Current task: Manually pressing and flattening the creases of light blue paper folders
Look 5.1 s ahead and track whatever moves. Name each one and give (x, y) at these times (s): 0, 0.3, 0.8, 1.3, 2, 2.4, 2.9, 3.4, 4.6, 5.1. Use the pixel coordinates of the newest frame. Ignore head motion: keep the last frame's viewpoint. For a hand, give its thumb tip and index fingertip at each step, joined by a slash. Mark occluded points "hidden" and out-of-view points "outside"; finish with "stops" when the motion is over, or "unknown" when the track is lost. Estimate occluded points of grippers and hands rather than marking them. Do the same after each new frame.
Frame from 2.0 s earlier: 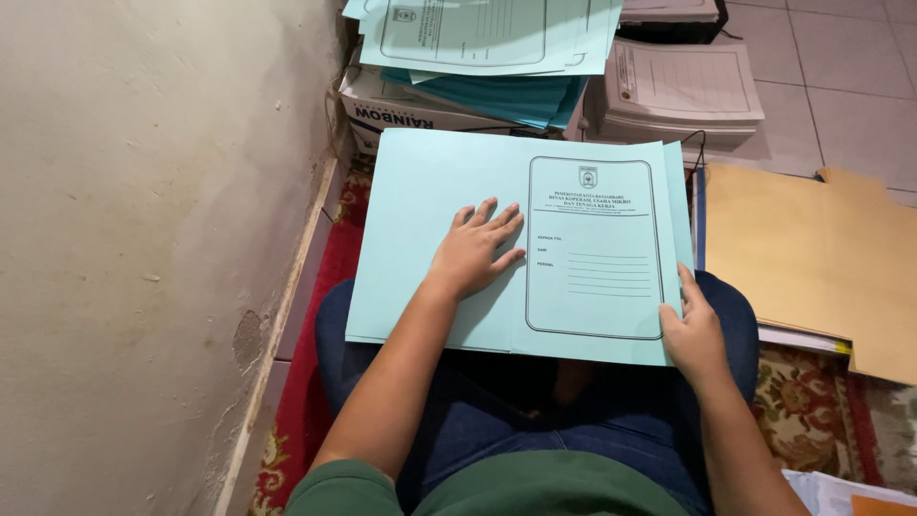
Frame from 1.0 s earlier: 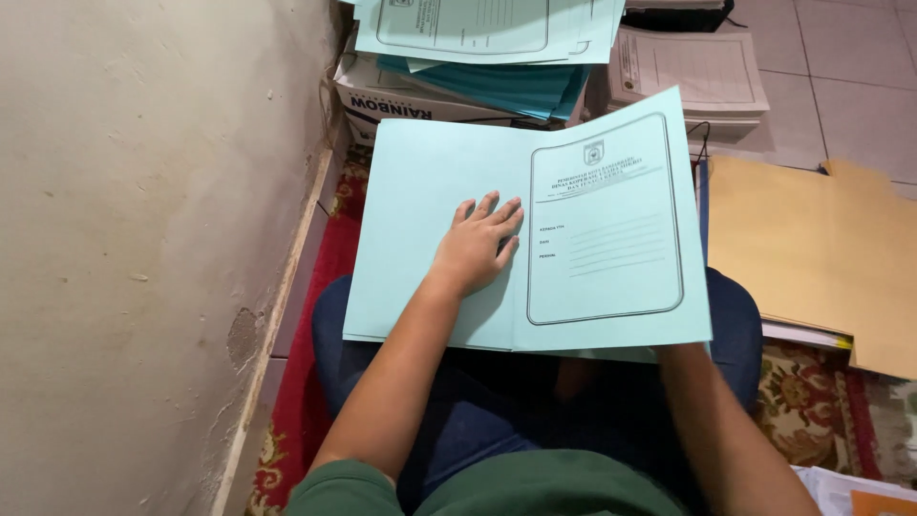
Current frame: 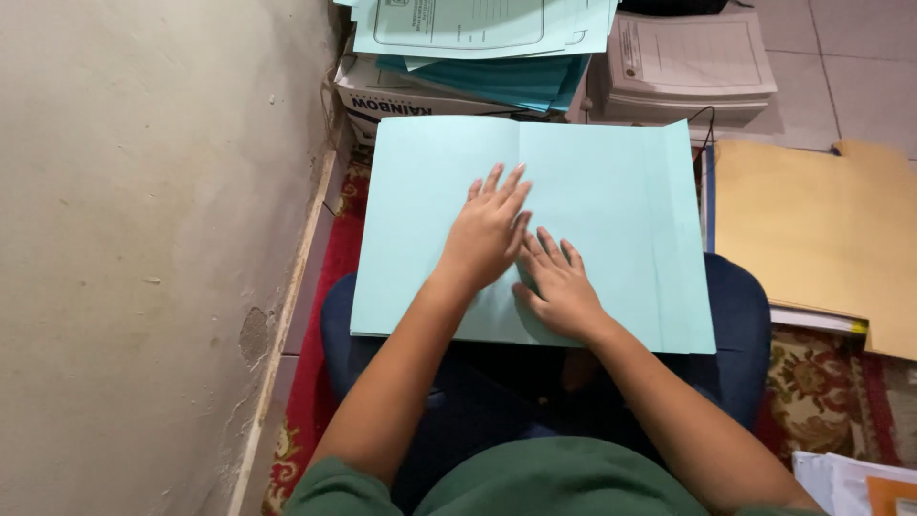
left hand: (525, 219)/(526, 184) (499, 225)/(503, 194) (486, 226)/(490, 192) (480, 220)/(484, 187) (476, 221)/(478, 188) (472, 218)/(475, 184) (543, 279)/(532, 241) (524, 197)/(508, 167) stops
right hand: (511, 289)/(512, 246) (511, 270)/(508, 231) (499, 251)/(507, 213) (493, 170)/(507, 137) (491, 213)/(506, 175) (508, 182)/(521, 149) (566, 252)/(578, 216) (610, 251)/(620, 219) (642, 224)/(656, 188) (629, 226)/(650, 191)

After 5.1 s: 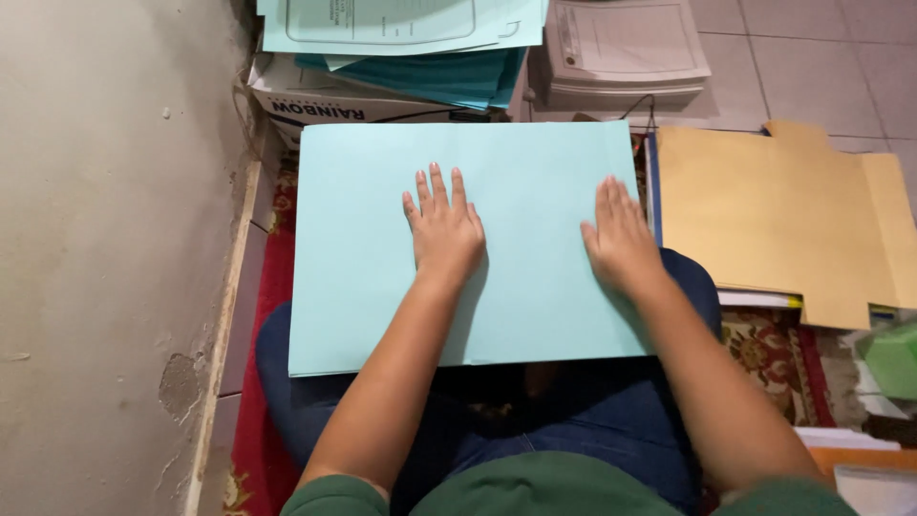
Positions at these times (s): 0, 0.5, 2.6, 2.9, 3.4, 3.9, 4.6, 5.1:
light blue paper folder: (470, 241) (477, 238) (479, 246) (467, 243) (475, 235) (382, 253) stops
light blue paper folder: (398, 17) (398, 17) (398, 17) (398, 17) (398, 17) (395, 22) outside (463, 170)
left hand: (470, 207)/(455, 173) (449, 207)/(435, 169) unknown
right hand: (583, 225)/(602, 188) (594, 224)/(613, 188) (627, 246)/(629, 214) (628, 246)/(629, 215) (554, 230)/(563, 214) (430, 66)/(439, 44) (442, 30)/(451, 42) (497, 263)/(504, 265)

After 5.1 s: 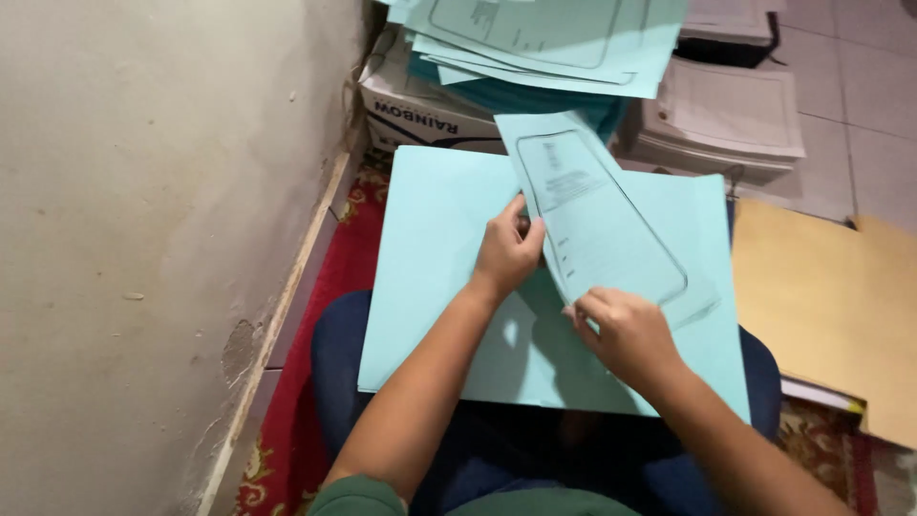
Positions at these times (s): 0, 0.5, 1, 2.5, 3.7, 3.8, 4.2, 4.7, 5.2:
light blue paper folder: (605, 222) (761, 291) (668, 303) (643, 311) (643, 284) (636, 275) (597, 335) (594, 312) (586, 302)
left hand: (544, 219)/(537, 202) (593, 250)/(600, 204) (545, 274)/(552, 250) (554, 296)/(556, 251) (541, 279)/(554, 249) (536, 278)/(551, 248) (385, 237)/(414, 209) (556, 248)/(555, 215) (558, 243)/(558, 212)
right hand: (579, 309)/(586, 313) (707, 343)/(714, 314) (728, 359)/(733, 319) (703, 356)/(721, 322) (630, 325)/(608, 302) (591, 331)/(576, 303) (542, 352)/(538, 312) (552, 354)/(544, 334) (621, 326)/(624, 294)

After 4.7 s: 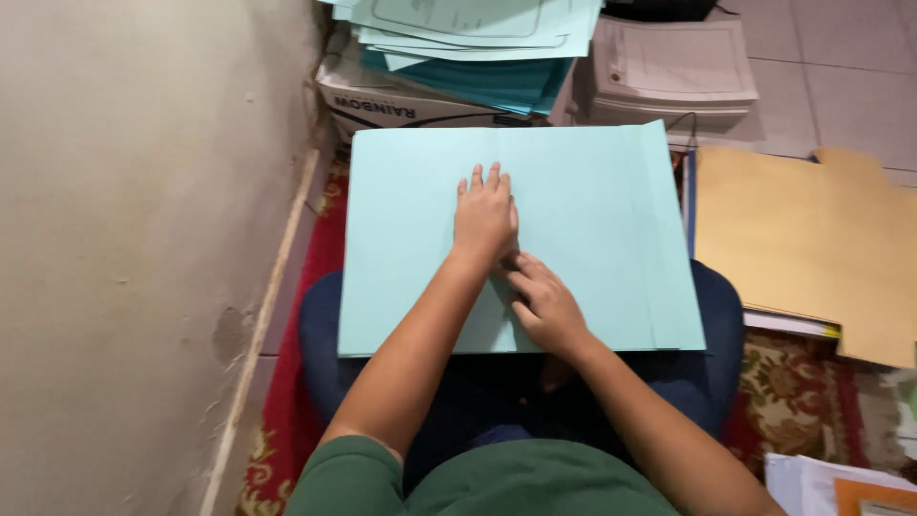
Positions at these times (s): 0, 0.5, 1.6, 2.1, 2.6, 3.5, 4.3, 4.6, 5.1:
light blue paper folder: (516, 238) (511, 239) (505, 242) (504, 242) (502, 242) (497, 246) (502, 242) stops
left hand: (508, 205)/(505, 175) (509, 200)/(507, 171) (507, 202)/(503, 172) (522, 209)/(507, 174) (542, 218)/(512, 173) (529, 209)/(510, 175) (524, 212)/(507, 177) (522, 208)/(509, 171) (516, 204)/(501, 174)
right hand: (511, 301)/(502, 283) (575, 269)/(575, 239) (653, 323)/(642, 273) (628, 270)/(652, 242) (614, 227)/(639, 197) (599, 157)/(622, 129) (614, 201)/(633, 168) (617, 152)/(638, 123) (616, 238)/(639, 200)

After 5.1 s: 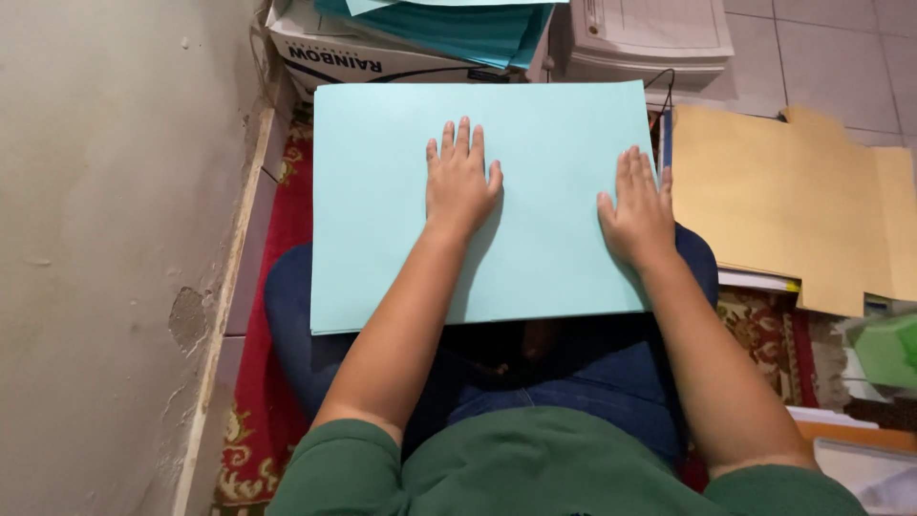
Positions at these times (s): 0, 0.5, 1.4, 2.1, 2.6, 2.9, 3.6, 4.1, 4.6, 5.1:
left hand: (496, 163)/(480, 131) (434, 138)/(448, 117) (431, 138)/(444, 127) (439, 137)/(448, 130) (496, 164)/(491, 133) (494, 162)/(490, 129) (536, 270)/(536, 231) (497, 115)/(484, 79) (513, 169)/(501, 128) (431, 128)/(425, 99)
right hand: (599, 197)/(622, 157) (461, 201)/(467, 154) (457, 217)/(474, 168) (496, 212)/(515, 164) (604, 190)/(624, 151) (600, 97)/(613, 70) (590, 171)/(611, 138) (590, 176)/(612, 141) (567, 195)/(582, 153) (471, 219)/(472, 175)

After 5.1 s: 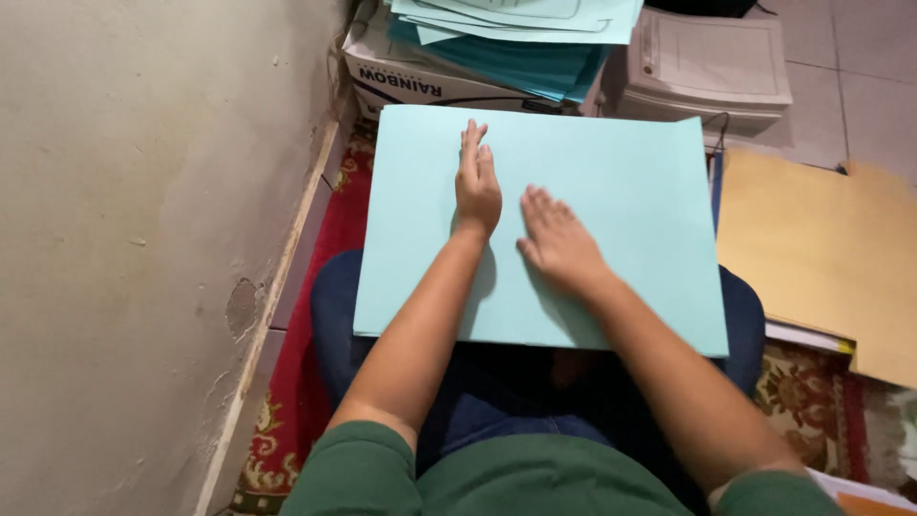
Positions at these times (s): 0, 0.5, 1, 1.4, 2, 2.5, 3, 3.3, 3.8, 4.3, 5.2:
light blue paper folder: (540, 229) (444, 221) stops
light blue paper folder: (516, 6) outside outside (560, 128) (656, 216) (617, 229) (609, 230) (610, 227) (610, 226) (608, 225) (504, 208)
left hand: (489, 152)/(486, 124) (484, 152)/(492, 133) (483, 147)/(493, 130) (495, 148)/(490, 136) (541, 181)/(541, 158) (533, 217)/(532, 182) (538, 228)/(533, 186) (540, 231)/(534, 184) (539, 233)/(532, 184) (541, 233)/(534, 185) (483, 188)/(497, 174)
right hand: (517, 242)/(522, 200) (549, 33)/(554, 11) (567, 4)/(568, 20) (557, 240)/(557, 236) (708, 278)/(718, 246) (680, 274)/(702, 233) (686, 272)/(706, 230) (678, 270)/(699, 228) (681, 264)/(697, 240) (666, 267)/(686, 235) (532, 267)/(518, 239)

